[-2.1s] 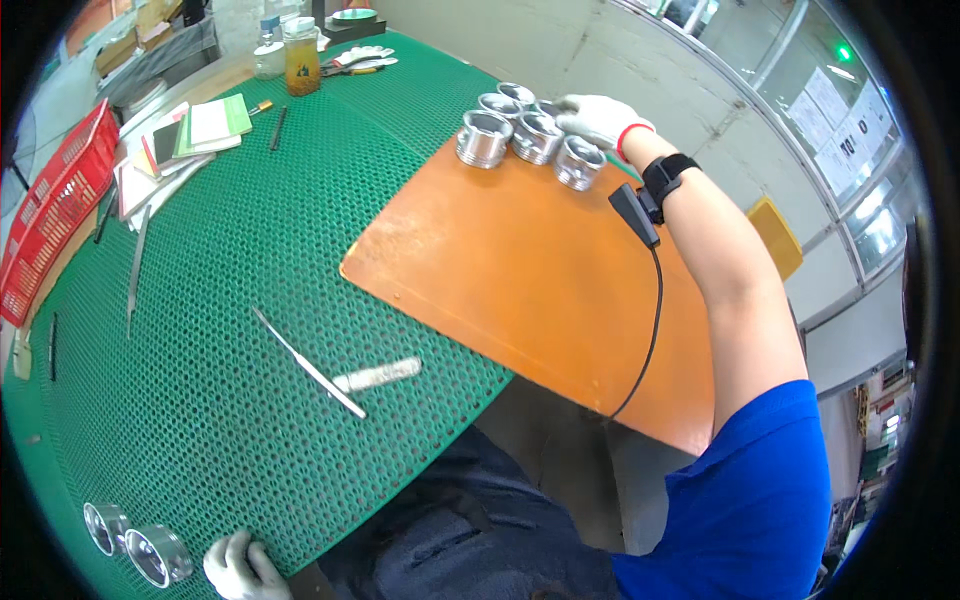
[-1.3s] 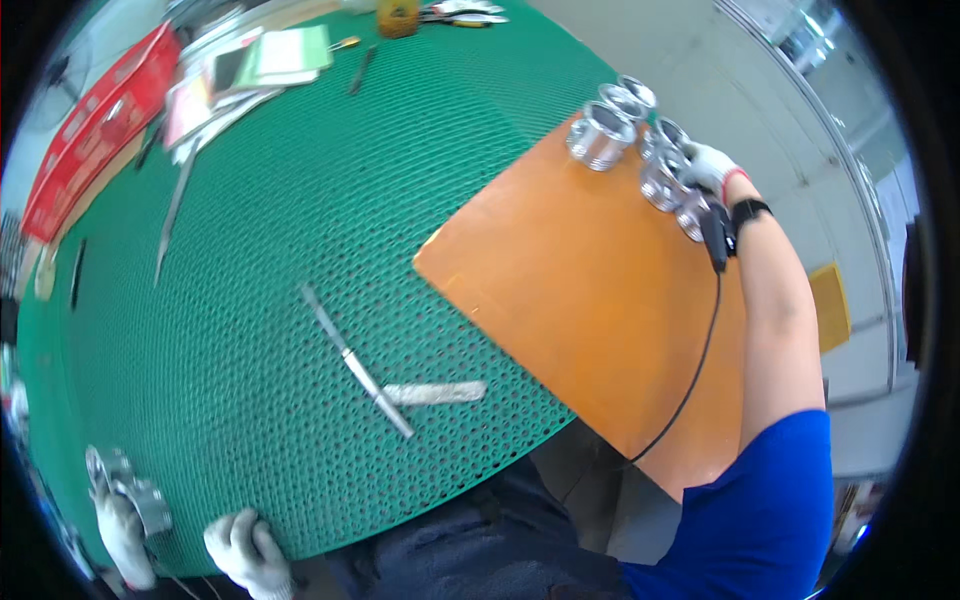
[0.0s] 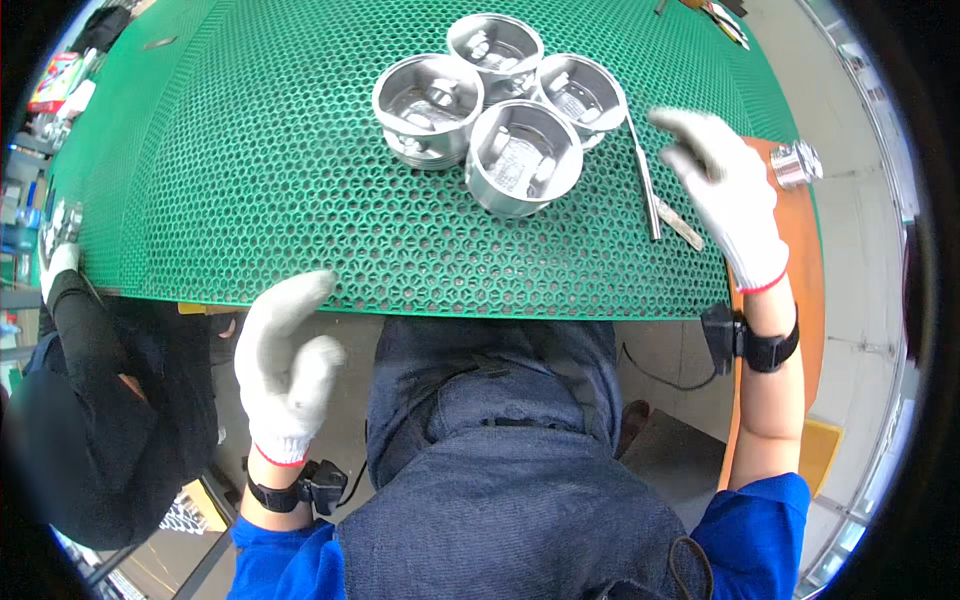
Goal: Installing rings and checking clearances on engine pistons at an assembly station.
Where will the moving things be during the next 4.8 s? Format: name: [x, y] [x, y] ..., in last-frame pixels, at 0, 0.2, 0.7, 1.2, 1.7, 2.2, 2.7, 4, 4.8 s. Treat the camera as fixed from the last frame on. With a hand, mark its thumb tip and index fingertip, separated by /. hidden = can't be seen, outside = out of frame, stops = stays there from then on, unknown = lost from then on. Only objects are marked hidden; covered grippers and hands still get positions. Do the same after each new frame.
aluminium piston: [522, 157] [522, 157] [477, 271] [465, 290] [462, 306] [475, 258] [483, 244] [498, 252] [539, 264]
thin metal file: [642, 168] [642, 168] [642, 168] [696, 184] [583, 302] [583, 301] [597, 314] [692, 214] [662, 315]
tape-wrapped flat blade: [679, 223] [679, 223] [679, 223] [679, 223] [679, 223] [679, 223] [679, 223] [671, 221] [632, 272]
left hand: [324, 342]/[315, 280] [468, 303]/[509, 232] [472, 314]/[460, 295] [457, 346]/[453, 324] [465, 374]/[440, 342] [488, 271]/[450, 210] [490, 297]/[494, 213] [491, 235]/[509, 152] [591, 207]/[612, 159]
right hand: [666, 153]/[657, 119] [678, 216]/[677, 196] [654, 186]/[658, 158] [696, 225]/[671, 182] [598, 330]/[570, 297] [617, 328]/[592, 290] [618, 329]/[602, 295] [694, 240]/[694, 212] [678, 277]/[670, 255]

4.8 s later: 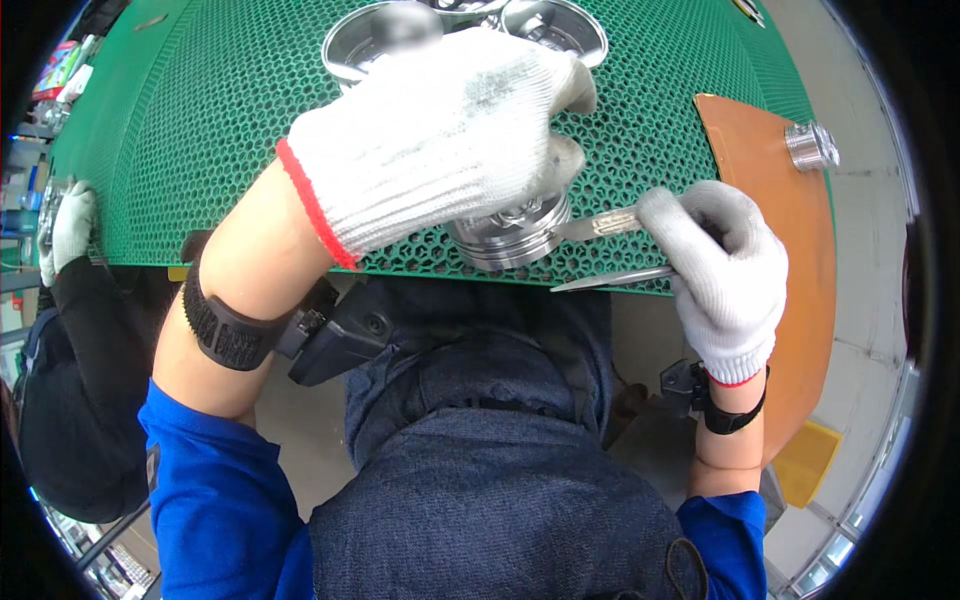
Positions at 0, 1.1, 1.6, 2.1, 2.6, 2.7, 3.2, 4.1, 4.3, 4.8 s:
aluminium piston: [378, 42] [378, 42] [349, 125] [454, 248] [457, 265] [458, 263] [491, 199] [181, 100] [172, 100] [172, 100]
aluminium piston: [558, 33] [558, 33] [558, 33] [558, 33] [558, 33] [558, 33] [558, 33] [558, 33] [558, 33] [507, 144]
thin metal file: [638, 276] [616, 223] [613, 223] [598, 262] [565, 274] [566, 275] [580, 250] [635, 216] [650, 216] [668, 224]
tape-wrapped flat blade: [603, 225] [661, 163] stops
left hand: [548, 147]/[575, 94] [204, 89]/[209, 43] [343, 150]/[330, 124] [423, 293]/[421, 253] [424, 309]/[420, 261] [425, 307]/[421, 261] [471, 211]/[455, 186] [177, 111]/[167, 90] [310, 102]/[336, 35] [455, 173]/[436, 151]
right hand: [661, 235]/[650, 206] [636, 236]/[620, 193] [634, 237]/[623, 196] [615, 289]/[580, 254] [585, 305]/[546, 282] [585, 307]/[547, 282] [602, 279]/[586, 236] [650, 255]/[627, 218] [664, 244]/[635, 213] [672, 249]/[645, 217]

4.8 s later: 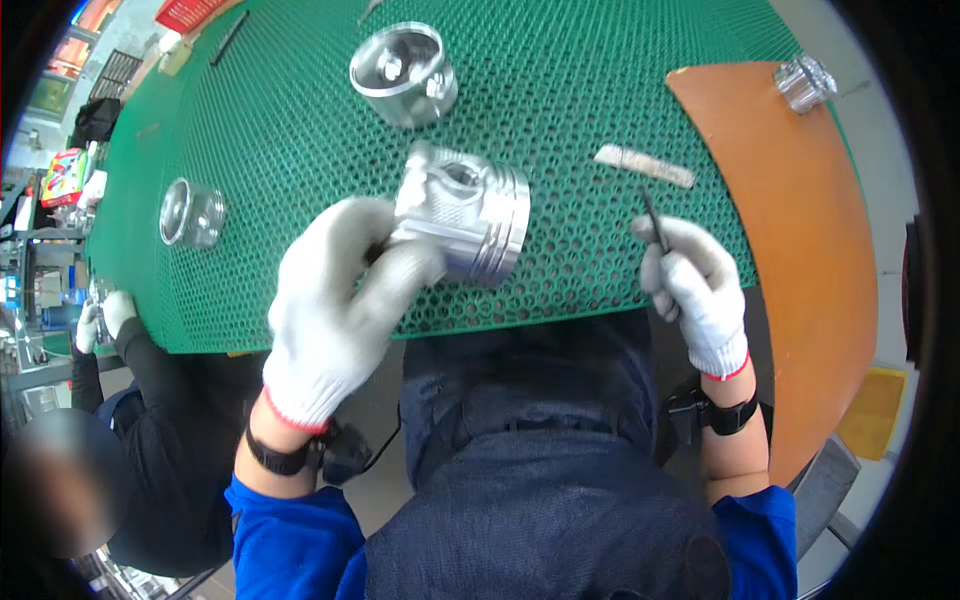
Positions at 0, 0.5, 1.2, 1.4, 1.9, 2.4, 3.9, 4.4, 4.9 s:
aluminium piston: [462, 214] [442, 323] [453, 282] [455, 274] [452, 269] [454, 276] [398, 282] [210, 154] [210, 154]
aluminium piston: [403, 75] [403, 75] [403, 75] [403, 75] [403, 75] [403, 75] [403, 75] [403, 75] [419, 188]
thin metal file: [658, 229] [551, 298] [541, 341] [585, 302] [552, 307] hidden [669, 171] [631, 197] [636, 205]
tape-wrapped flat blade: [645, 165] [645, 165] [645, 165] [645, 165] [645, 165] [645, 165] [629, 173] [638, 142] [638, 142]
left hand: [424, 254]/[405, 237] [406, 363]/[403, 340] [411, 285]/[408, 250] [459, 333]/[415, 266] [440, 280]/[427, 266] [421, 320]/[397, 280] [373, 326]/[349, 262] [311, 140]/[313, 89] [382, 241]/[367, 220]
right hand: [665, 256]/[636, 227] [576, 321]/[543, 316] [589, 354]/[556, 330] [610, 325]/[588, 294] [584, 315]/[557, 287] [617, 293]/[596, 268] [663, 197]/[658, 158] [653, 213]/[643, 183] [651, 223]/[646, 191]

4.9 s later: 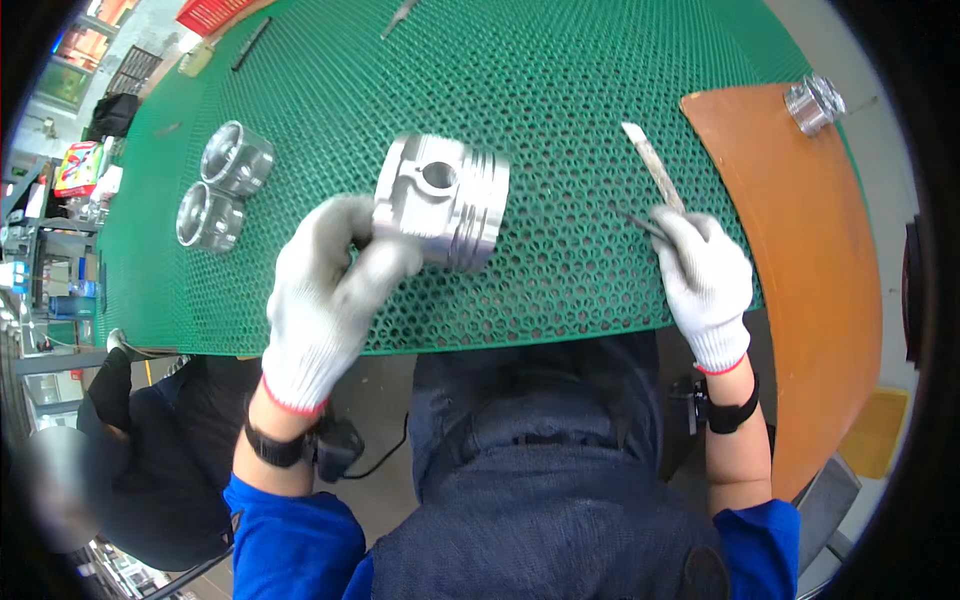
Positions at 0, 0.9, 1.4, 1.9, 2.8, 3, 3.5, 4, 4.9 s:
aluminium piston: [441, 202] [466, 315] [483, 263] [484, 290] [455, 326] [445, 336] [453, 337] [217, 258] hidden
thin metal file: [648, 226] [548, 342] [585, 321] [574, 300] [671, 165] [674, 192] [623, 342] [792, 195] [824, 96]
tape-wrapped flat blade: [654, 167] [654, 167] [654, 167] [654, 167] [652, 148] [630, 192] [565, 331] [558, 180] [558, 180]
left hand: [405, 252]/[390, 231] [430, 357]/[425, 324] [466, 320]/[450, 274] [456, 321]/[440, 298] [396, 368]/[389, 301] [387, 372]/[383, 308] [398, 371]/[396, 312] [209, 283]/[196, 258] [352, 289]/[356, 269]
right hand: [662, 244]/[659, 213] [585, 361]/[554, 328] [615, 340]/[590, 308] [604, 326]/[577, 291] [668, 187]/[665, 145] [665, 227]/[648, 193] [609, 311]/[568, 294] [776, 231]/[769, 193] [813, 104]/[812, 91]

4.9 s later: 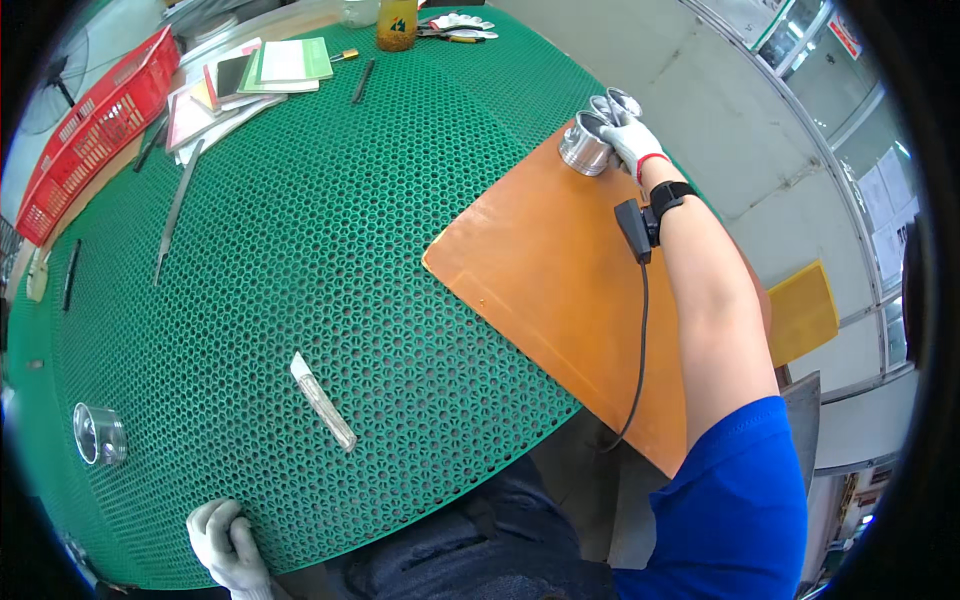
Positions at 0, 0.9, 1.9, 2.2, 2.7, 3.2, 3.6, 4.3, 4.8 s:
aluminium piston: [586, 145] [414, 289] [304, 489] [318, 517] [344, 539] [317, 509] [303, 493] [280, 536] [259, 586]
aluminium piston: [605, 112] [367, 230] [273, 385] [273, 385] [273, 385] [273, 385] [273, 385] [273, 385] [217, 384]
thin metal file: [614, 114] [411, 202] [430, 453] [427, 495] [384, 513] [372, 519] [373, 517] [298, 438] [246, 363]
left hand: [235, 524]/[229, 509] [243, 516]/[236, 505] [333, 553]/[298, 536] [314, 565]/[297, 549] [340, 580]/[305, 554] [324, 555]/[289, 533] [290, 521]/[270, 506] [261, 567]/[256, 552] outside/[228, 578]
right hand: [601, 132]/[599, 115] [407, 256]/[401, 234] [453, 474]/[419, 440] [450, 507]/[414, 486] [408, 529]/[381, 510] [404, 526]/[360, 516] [428, 509]/[377, 507] [399, 480]/[346, 461] [261, 400]/[229, 344]

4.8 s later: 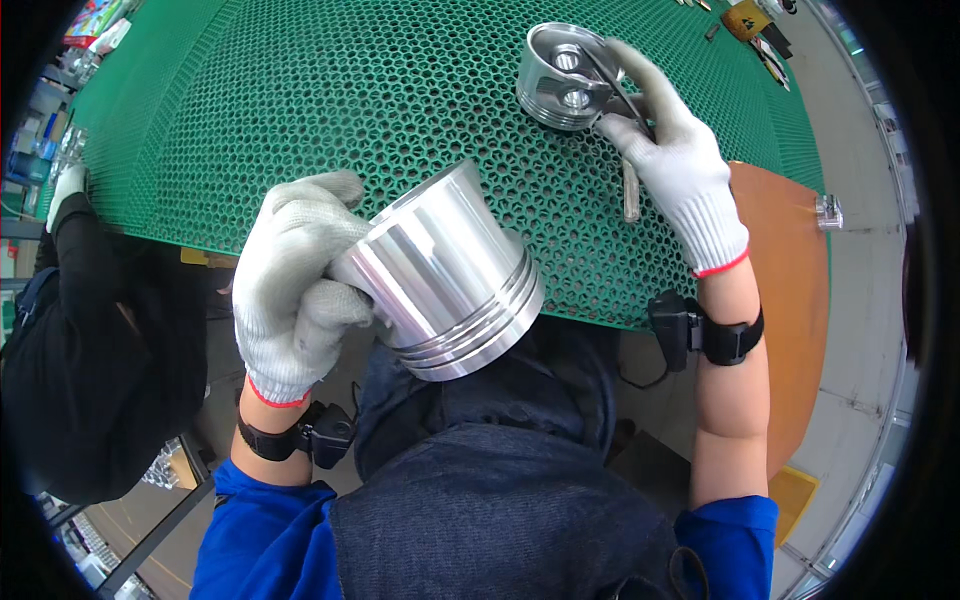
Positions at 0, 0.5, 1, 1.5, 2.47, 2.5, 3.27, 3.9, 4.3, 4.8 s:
aluminium piston: [442, 271] [385, 274] [470, 298] [526, 305] [289, 41] [289, 41] hidden hidden hidden hidden
aluminium piston: [567, 76] [575, 85] [575, 85] [575, 85] [575, 85] [575, 85] [491, 177] [487, 285] [503, 241] [521, 200]
thin metal file: [618, 90] [654, 169] [672, 346] [635, 364] [633, 275] [634, 275] [641, 282] [582, 290] [581, 286] [586, 262]
tape-wrapped flat blade: [630, 187] [633, 170] [612, 293] [599, 299] [682, 178] stops
left hand: [397, 340]/[380, 237] [294, 334]/[318, 230] [426, 339]/[413, 261] [482, 373]/[453, 250] [452, 129]/[499, 70] [510, 152]/[574, 99] [490, 211]/[485, 187] [452, 315]/[461, 266] [479, 279]/[475, 240] [525, 178]/[501, 166]
right hand: [601, 123]/[606, 67] [657, 193]/[660, 146] [658, 297]/[637, 265] [657, 312]/[641, 280] [647, 286]/[648, 249] [649, 285]/[649, 249] [646, 312]/[645, 270] [598, 321]/[562, 293] [599, 313]/[588, 270] [622, 296]/[604, 246]

